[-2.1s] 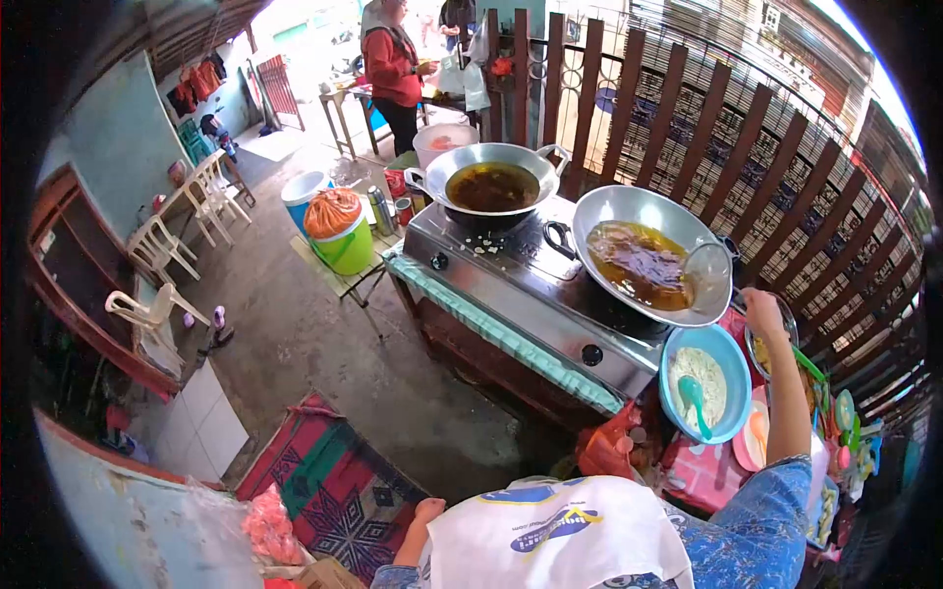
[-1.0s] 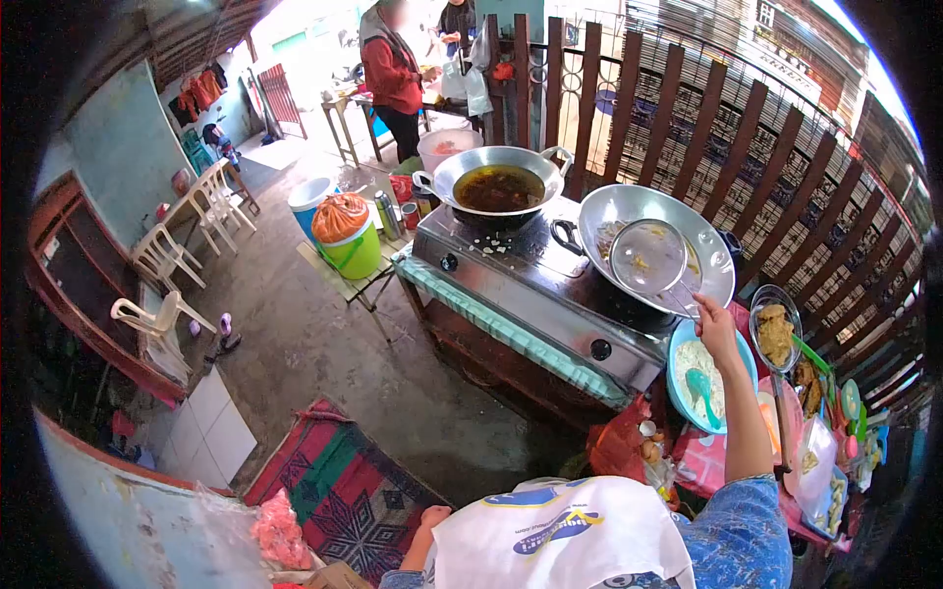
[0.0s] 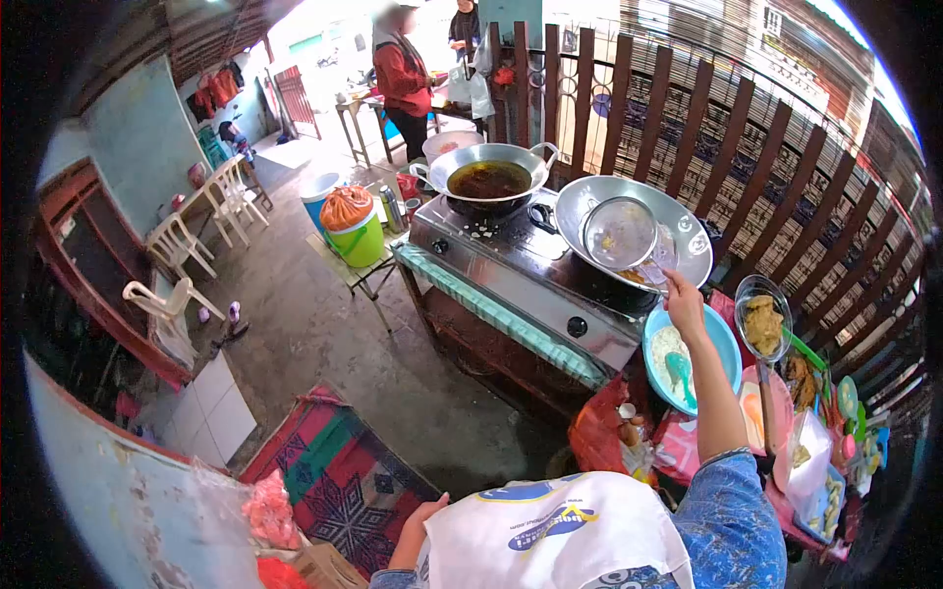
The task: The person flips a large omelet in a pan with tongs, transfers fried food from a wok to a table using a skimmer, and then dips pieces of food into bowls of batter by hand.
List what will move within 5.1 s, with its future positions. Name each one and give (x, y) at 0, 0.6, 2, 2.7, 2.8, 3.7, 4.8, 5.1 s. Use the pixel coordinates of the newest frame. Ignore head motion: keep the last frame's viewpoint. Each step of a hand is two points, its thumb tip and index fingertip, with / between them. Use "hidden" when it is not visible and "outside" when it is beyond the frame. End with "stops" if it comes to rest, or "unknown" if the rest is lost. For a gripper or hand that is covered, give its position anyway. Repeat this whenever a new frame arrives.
small metal mesh strainer: (620, 234) (637, 237) (760, 229) (820, 360) (820, 358) (761, 342) hidden hidden
large wire skimmer with wooden handle: (763, 330) (763, 330) (763, 330) (761, 330) (764, 329) (765, 309) (756, 315) (762, 320)
left hand: (441, 496)/(448, 508) (507, 527)/(510, 540) (726, 445)/(721, 449) (773, 422)/(769, 429) (777, 424)/(770, 429) (781, 415)/(770, 412) (744, 436)/(738, 438) (764, 459)/(756, 450)
right hand: (668, 279)/(664, 267) (682, 272)/(676, 264) (788, 282)/(780, 274) (829, 390)/(825, 389) (830, 390)/(825, 389) (786, 349)/(781, 358) (912, 376)/(914, 366) unknown

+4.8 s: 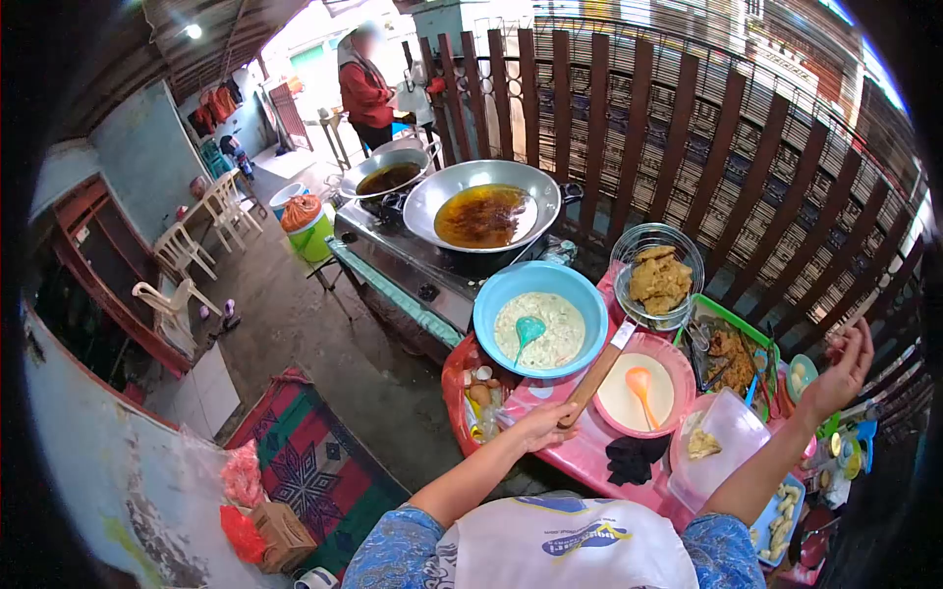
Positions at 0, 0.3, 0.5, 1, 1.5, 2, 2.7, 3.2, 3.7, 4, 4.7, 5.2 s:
clear rectangular plastic lid: (719, 446) (719, 446) (719, 446) (719, 446) (719, 446) (719, 446) (719, 446) (719, 446) (729, 464) (750, 463) (758, 504) (754, 506)
left hand: (575, 402)/(577, 406) (580, 428)/(575, 418) (667, 498)/(677, 472) (672, 565)/(679, 540) outside/(685, 571) outside outside (683, 581)/(687, 572) (678, 487)/(679, 485) (703, 501)/(702, 496) (711, 553)/(709, 548) (656, 570)/(647, 577)

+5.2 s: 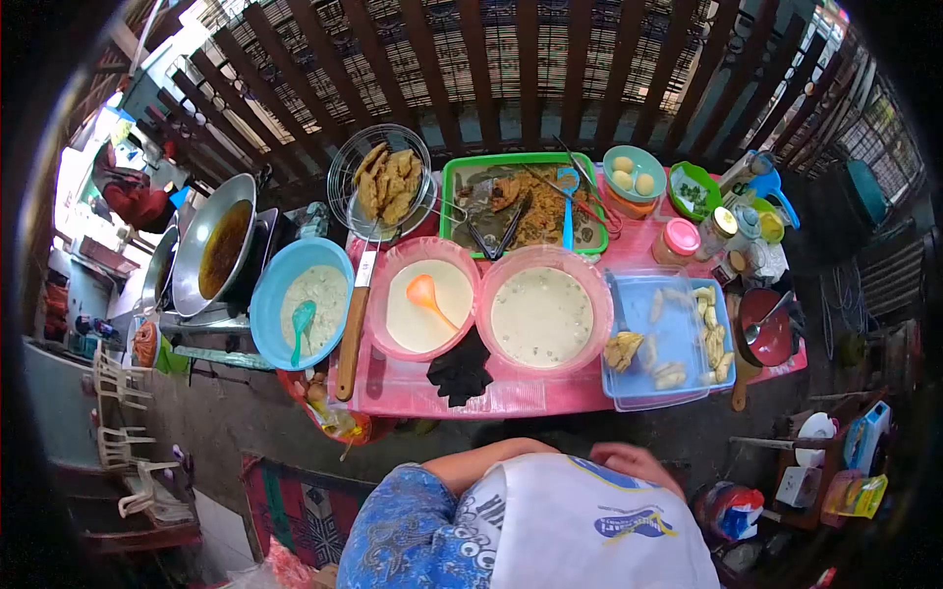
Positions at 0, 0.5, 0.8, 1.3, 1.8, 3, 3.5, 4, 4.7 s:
small blue bowl of food slices: hidden (856, 443) (856, 443) (856, 443) (856, 443) (857, 413) (818, 335) (692, 298) (689, 301)
left hand: (572, 462)/(574, 468) (652, 481)/(645, 482) (702, 498)/(694, 496) (769, 465)/(759, 465) (795, 429)/(785, 429) (814, 414)/(805, 413) (744, 444)/(732, 446) (697, 462)/(687, 460) (631, 478)/(618, 475)
right hand: (613, 454)/(603, 443) (671, 497)/(669, 493) (735, 507)/(735, 501) (815, 462)/(814, 458) (849, 428)/(847, 427) (845, 429)/(840, 426) (830, 366)/(824, 358) (724, 317)/(712, 313) (721, 339)/(717, 342)

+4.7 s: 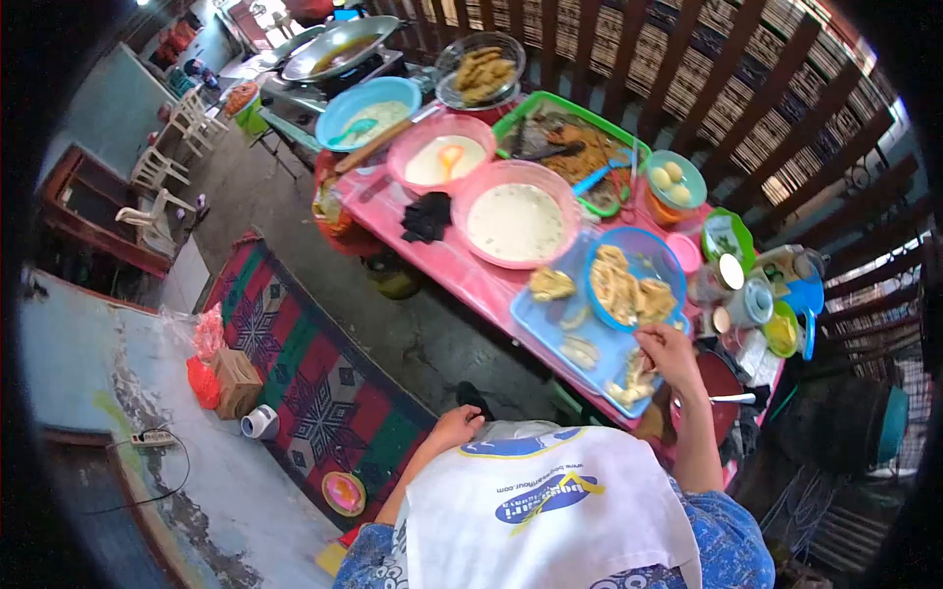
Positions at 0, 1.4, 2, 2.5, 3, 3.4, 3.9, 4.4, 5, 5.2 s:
teal plastic ladle: (357, 130) (357, 130) (362, 112) (377, 102) (532, 217) (505, 192) (529, 229) (536, 192) (516, 234) (516, 234)
blue plastic spatula: (597, 177) (597, 177) (597, 177) (597, 177) (597, 177) (597, 177) (597, 177) (597, 177) (597, 177) (610, 157)
left hand: (481, 414)/(476, 406) (374, 249)/(379, 247) (329, 234)/(335, 234) (352, 235)/(360, 233) (412, 242)/(423, 239) (461, 223)/(465, 216) (461, 216)/(464, 211) stops
right hand: (639, 332)/(634, 335) (351, 131)/(354, 130) (362, 114)/(366, 107) (389, 111)/(387, 109) (536, 226)/(547, 229) (528, 199)/(528, 195) (541, 237)/(545, 236) (550, 218)/(553, 214) (582, 170)/(592, 172) (590, 180)/(612, 176)

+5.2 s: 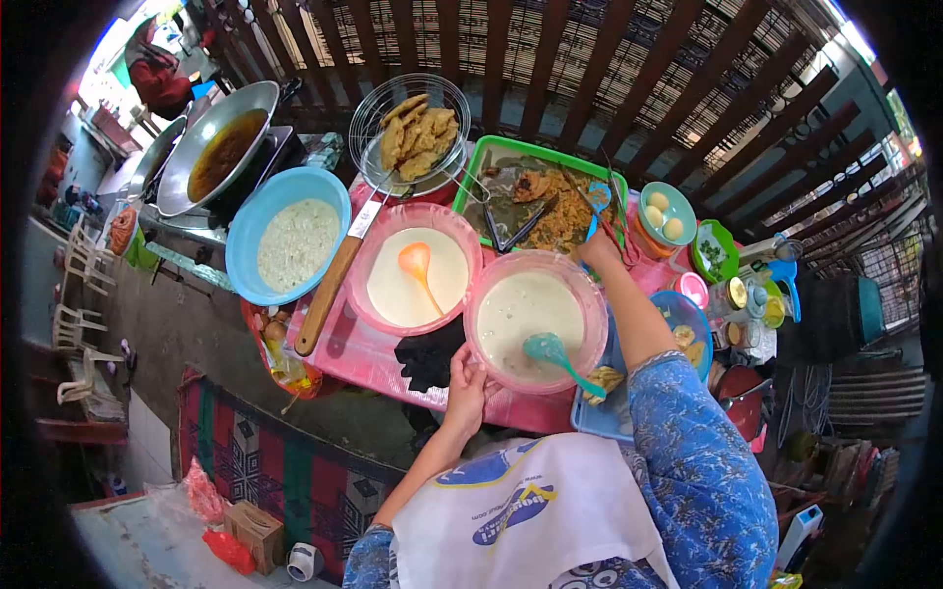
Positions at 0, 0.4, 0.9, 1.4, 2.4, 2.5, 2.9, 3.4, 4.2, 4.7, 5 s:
teal plastic ladle: (554, 355) (554, 355) (554, 355) (554, 355) (554, 355) (554, 355) (552, 342) (518, 333) (515, 334) (511, 322) (513, 330)
blue plastic spatula: (597, 206) (602, 219) (604, 244) (573, 273) (591, 327) (584, 338) (572, 282) (573, 279) (558, 259) (575, 279) (579, 353)
left hand: (483, 358)/(475, 341) (483, 359)/(474, 342) (483, 358)/(478, 342) (475, 340)/(469, 328) (484, 353)/(482, 348) (488, 359)/(479, 353) (604, 381)/(610, 352) (510, 344)/(508, 333) (492, 334)/(491, 336) (478, 317)/(492, 324) (482, 339)/(498, 341)
right hand: (584, 241)/(603, 228) (635, 256)/(629, 244) (659, 290)/(644, 266) (653, 277)/(631, 263) (654, 329)/(648, 319) (655, 338)/(642, 327) (637, 278)/(616, 267) (638, 296)/(622, 281) (626, 263)/(605, 252) (634, 284)/(623, 276) (638, 380)/(631, 365)

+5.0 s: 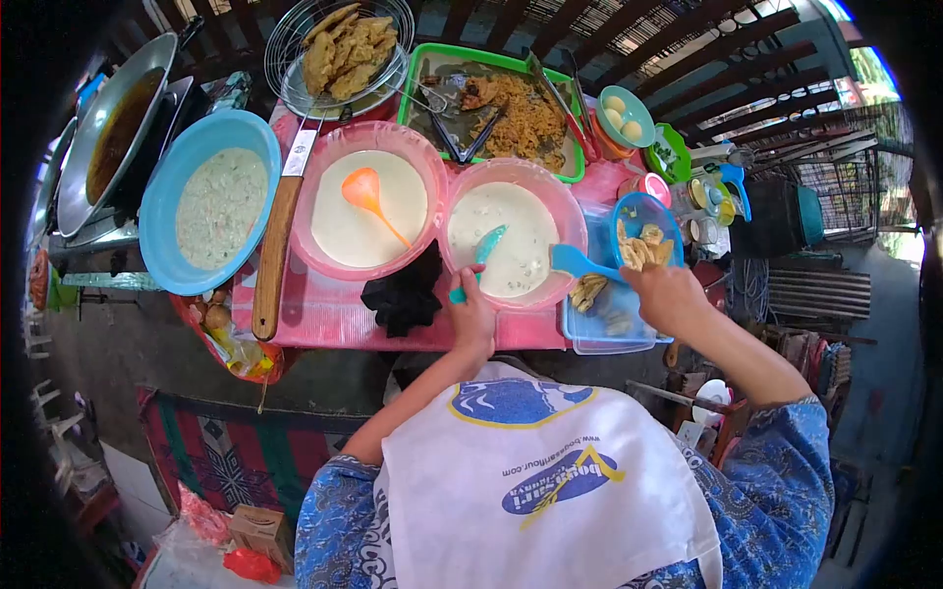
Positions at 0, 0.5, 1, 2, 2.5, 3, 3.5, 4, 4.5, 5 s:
teal plastic ladle: (486, 247) (482, 240) (484, 244) (491, 264) (483, 258) (492, 271) (493, 278) (488, 281) (486, 280) (478, 278)
blue plastic spatula: (579, 264) (574, 264) (567, 200) (558, 279) (554, 189) (559, 261) (553, 270) (561, 284) (561, 284) (566, 269)
left hand: (466, 264)/(482, 263) (450, 237)/(462, 231) (450, 229)/(463, 226) (456, 261)/(464, 247) (446, 233)/(455, 228) (454, 263)/(464, 252) (455, 269)/(466, 258) (449, 265)/(463, 257) (449, 250)/(460, 241) (445, 258)/(436, 237)
right hand: (645, 286)/(634, 271) (637, 269)/(632, 267) (626, 198)/(616, 191) (631, 292)/(613, 281) (621, 182)/(606, 175) (632, 282)/(619, 270) (629, 281)/(612, 269) (627, 303)/(621, 293) (629, 298)/(623, 293) (634, 311)/(623, 298)

